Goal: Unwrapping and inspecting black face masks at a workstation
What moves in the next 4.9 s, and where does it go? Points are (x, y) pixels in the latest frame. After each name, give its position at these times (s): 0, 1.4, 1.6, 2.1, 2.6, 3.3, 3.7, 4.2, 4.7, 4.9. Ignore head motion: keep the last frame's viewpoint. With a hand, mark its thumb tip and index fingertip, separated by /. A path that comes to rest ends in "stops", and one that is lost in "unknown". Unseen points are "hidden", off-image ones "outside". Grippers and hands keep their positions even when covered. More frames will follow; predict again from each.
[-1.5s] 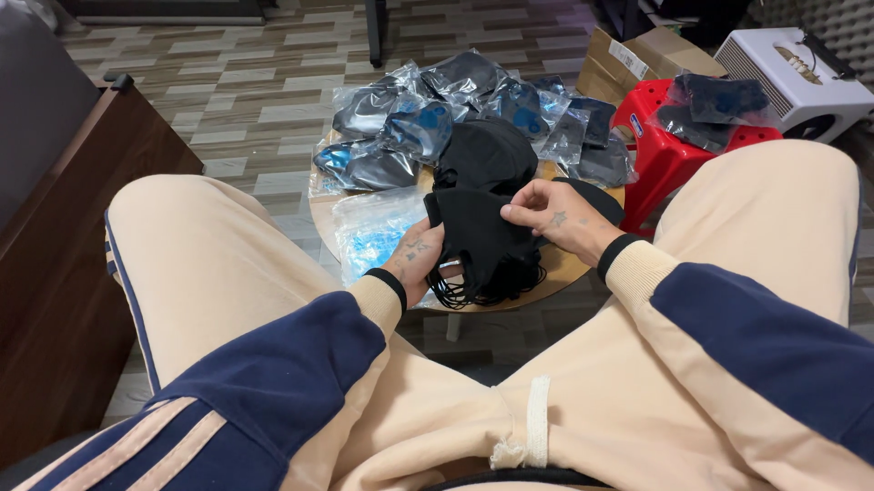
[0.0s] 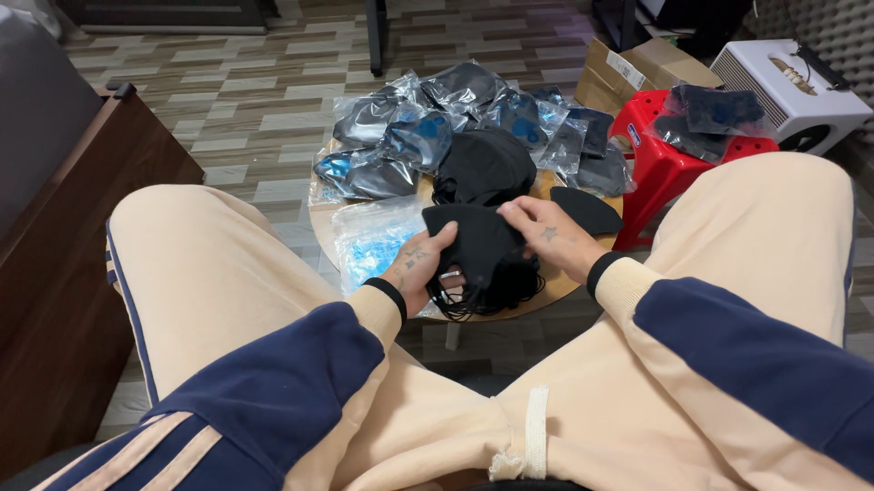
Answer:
stack of black face masks: (472, 241) (444, 240) (433, 234) (461, 242) (473, 242) (475, 232) (469, 238) (452, 240) (448, 240) (440, 236)
black face mask: hidden (511, 213) (519, 209) (477, 234) hidden hidden hidden hidden hidden hidden
left hand: (456, 219)/(460, 227) (430, 219)/(425, 226) (419, 217)/(411, 222) (458, 214)/(461, 222) (451, 206)/(463, 225) (438, 183)/(459, 179) (452, 211)/(460, 223) (436, 213)/(435, 222) (433, 215)/(428, 223) (425, 211)/(418, 222)
right hand: (503, 207)/(498, 219) (542, 198)/(540, 190) (553, 192)/(549, 190) (505, 219)/(511, 212) (502, 221)/(507, 214) (500, 210)/(494, 221) (500, 209)/(499, 218) (513, 245)/(510, 236) (530, 218)/(530, 202) (544, 201)/(540, 195)

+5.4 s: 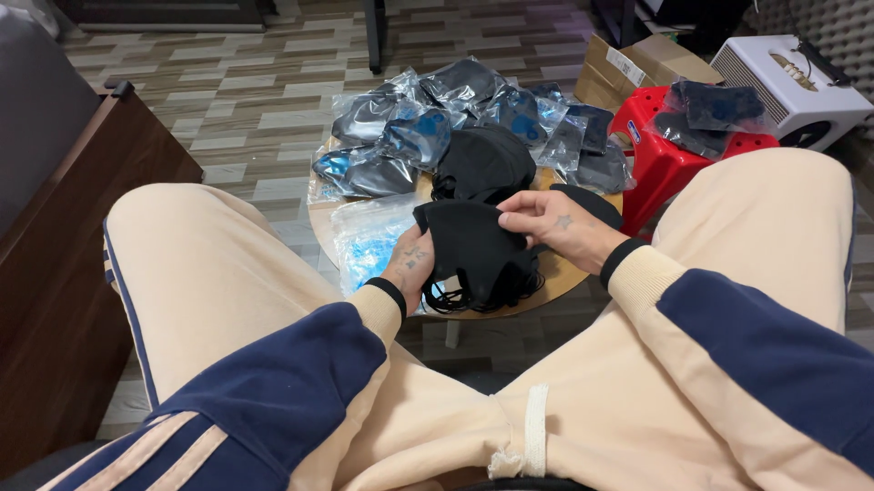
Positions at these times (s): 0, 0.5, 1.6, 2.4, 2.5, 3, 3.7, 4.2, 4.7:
stack of black face masks: (456, 241) (473, 240) (471, 230) (456, 241) (455, 241) (456, 242) (441, 232) (467, 241) (473, 239)
black face mask: hidden hidden hidden (507, 241) (507, 241) (511, 233) (517, 218) (477, 235) hidden
left hand: (447, 205)/(441, 220) (467, 201)/(471, 219) (429, 179)/(457, 185) (445, 214)/(440, 224) (445, 214)/(440, 224) (443, 217)/(438, 226) (426, 209)/(423, 220) (469, 207)/(473, 222) (452, 201)/(466, 220)
right hand: (504, 222)/(496, 214) (500, 226)/(505, 220) (497, 207)/(493, 222) (515, 242)/(525, 215) (516, 248)/(527, 211) (530, 223)/(535, 213) (541, 198)/(536, 199) (503, 221)/(509, 215) (498, 215)/(501, 210)

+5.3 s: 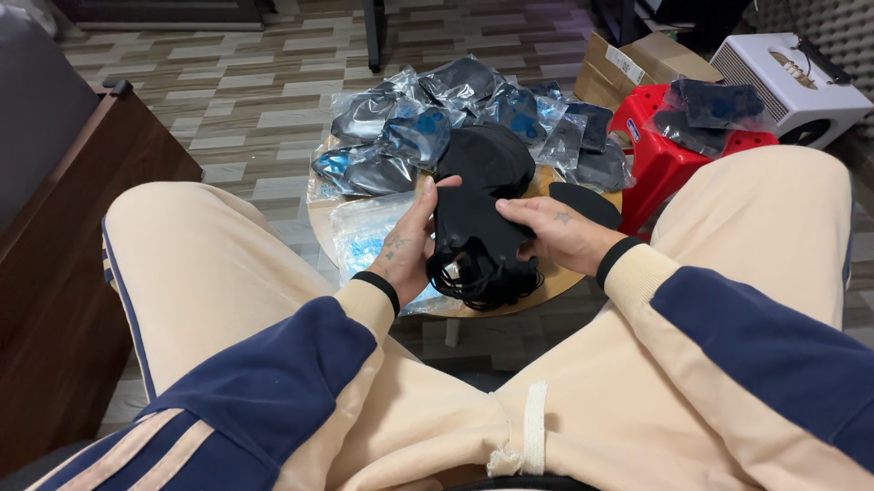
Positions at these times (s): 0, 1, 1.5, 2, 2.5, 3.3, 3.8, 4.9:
stack of black face masks: (472, 228) (449, 237) (449, 239) (435, 232) (451, 236) (476, 235) (476, 229) (494, 202)
black face mask: hidden (502, 240) (502, 240) (510, 219) (470, 232) hidden hidden hidden
left hand: (430, 179)/(457, 177) (431, 216)/(432, 227) (438, 215)/(434, 225) (421, 209)/(416, 218) (453, 205)/(445, 210) (454, 192)/(467, 209) (428, 179)/(457, 183) (474, 237)/(467, 215)
right hand: (497, 206)/(489, 219) (512, 235)/(510, 232) (519, 236)/(519, 225) (544, 197)/(539, 190) (503, 219)/(500, 209) (497, 212)/(494, 220) (496, 200)/(492, 218) (523, 177)/(516, 190)

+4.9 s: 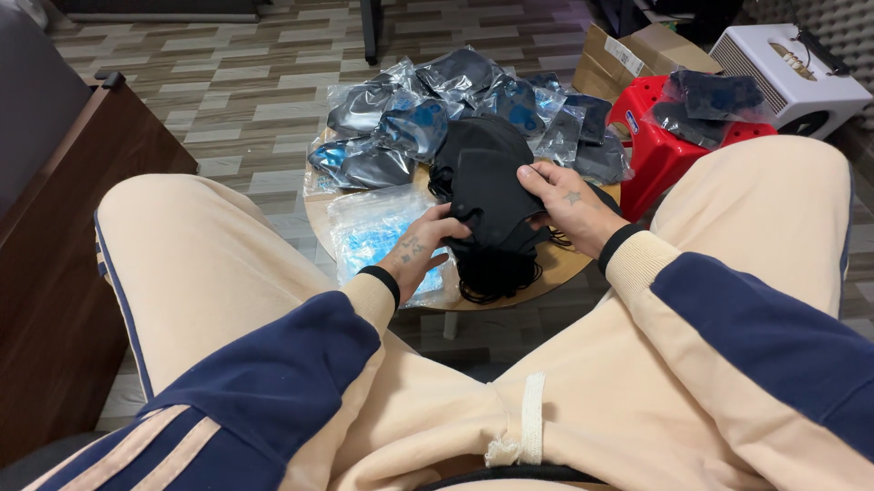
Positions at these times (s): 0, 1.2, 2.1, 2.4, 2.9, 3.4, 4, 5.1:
stack of black face masks: (492, 194) (474, 228) (445, 233) (435, 222) (448, 229) (469, 222) (474, 216) (440, 226)
black face mask: hidden hidden (504, 231) (510, 206) (466, 224) hidden hidden hidden
left hand: (472, 228)/(464, 207) (473, 206)/(470, 211) (437, 213)/(425, 220) (426, 202)/(416, 208) (454, 199)/(445, 205) (448, 176)/(465, 201) (429, 166)/(449, 163) (431, 211)/(423, 217)
right hand: (521, 168)/(513, 181) (491, 194)/(488, 202) (522, 225)/(534, 204) (543, 184)/(540, 178) (504, 206)/(502, 196) (501, 208)/(509, 201) (498, 194)/(495, 208) (516, 231)/(527, 210)

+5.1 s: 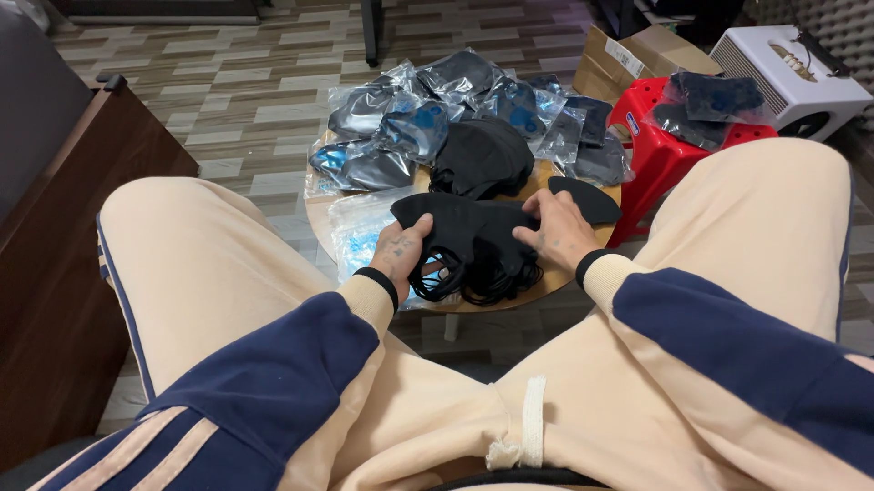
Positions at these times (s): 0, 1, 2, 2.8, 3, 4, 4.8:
stack of black face masks: (441, 229) (424, 224) (473, 232) (473, 218) (481, 224) (504, 194) (503, 192)
clear plastic bag: (359, 233) (359, 233) (359, 233) (359, 233) (359, 233) (359, 233) (396, 233)
black face mask: (503, 235) (522, 205) (482, 229) hidden hidden hidden hidden
left hand: (432, 214)/(425, 220) (418, 206)/(400, 213) (450, 188)/(467, 212) (431, 171)/(456, 169) (446, 183)/(456, 181) (439, 255)/(414, 244) (388, 234)/(382, 233)
right hand: (517, 234)/(529, 212) (555, 185)/(551, 181) (505, 213)/(511, 206) (499, 194)/(492, 210) (498, 194)/(495, 203) (516, 181)/(518, 184) (515, 181)/(514, 183)

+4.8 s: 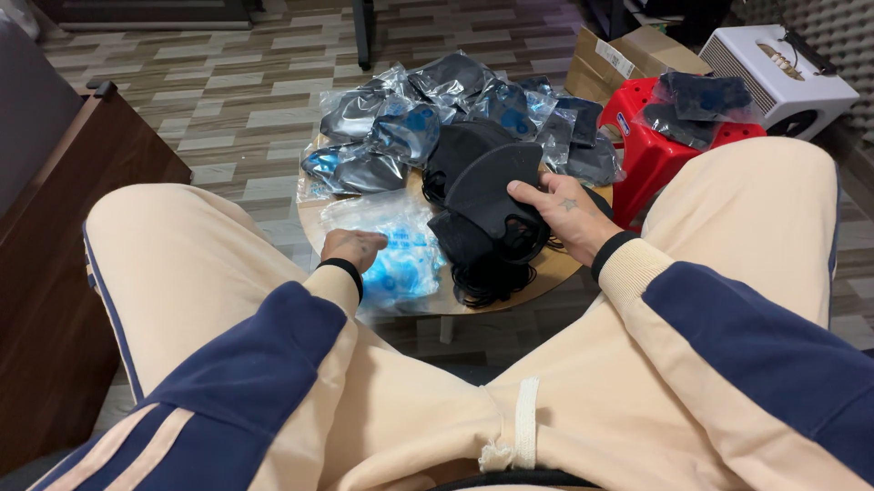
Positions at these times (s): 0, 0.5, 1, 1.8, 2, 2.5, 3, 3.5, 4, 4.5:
stack of black face masks: (494, 195) (489, 184) (504, 174) (487, 199) (487, 209) (474, 215) (471, 221) (461, 199) (445, 185) (438, 180)
clear plastic bag: (385, 239) (368, 204) (412, 246) (423, 278) (438, 265) (438, 234) (441, 222) (442, 198) (411, 189) (413, 180)
left hand: (381, 238)/(375, 237) (398, 198)/(390, 190) (445, 236)/(437, 219) (461, 248)/(454, 230) (466, 240)/(465, 225) (464, 222)/(464, 205) (441, 183)/(392, 136) (451, 191)/(445, 187) (420, 175)/(413, 178) (423, 174)/(413, 169)
right hand: (506, 184)/(505, 187) (503, 180)/(503, 178) (517, 166)/(516, 153) (491, 201)/(481, 188) (490, 211)/(488, 205) (491, 218)/(477, 208) (493, 212)/(483, 206) (475, 196)/(481, 183) (520, 162)/(518, 175) (493, 176)/(507, 182)

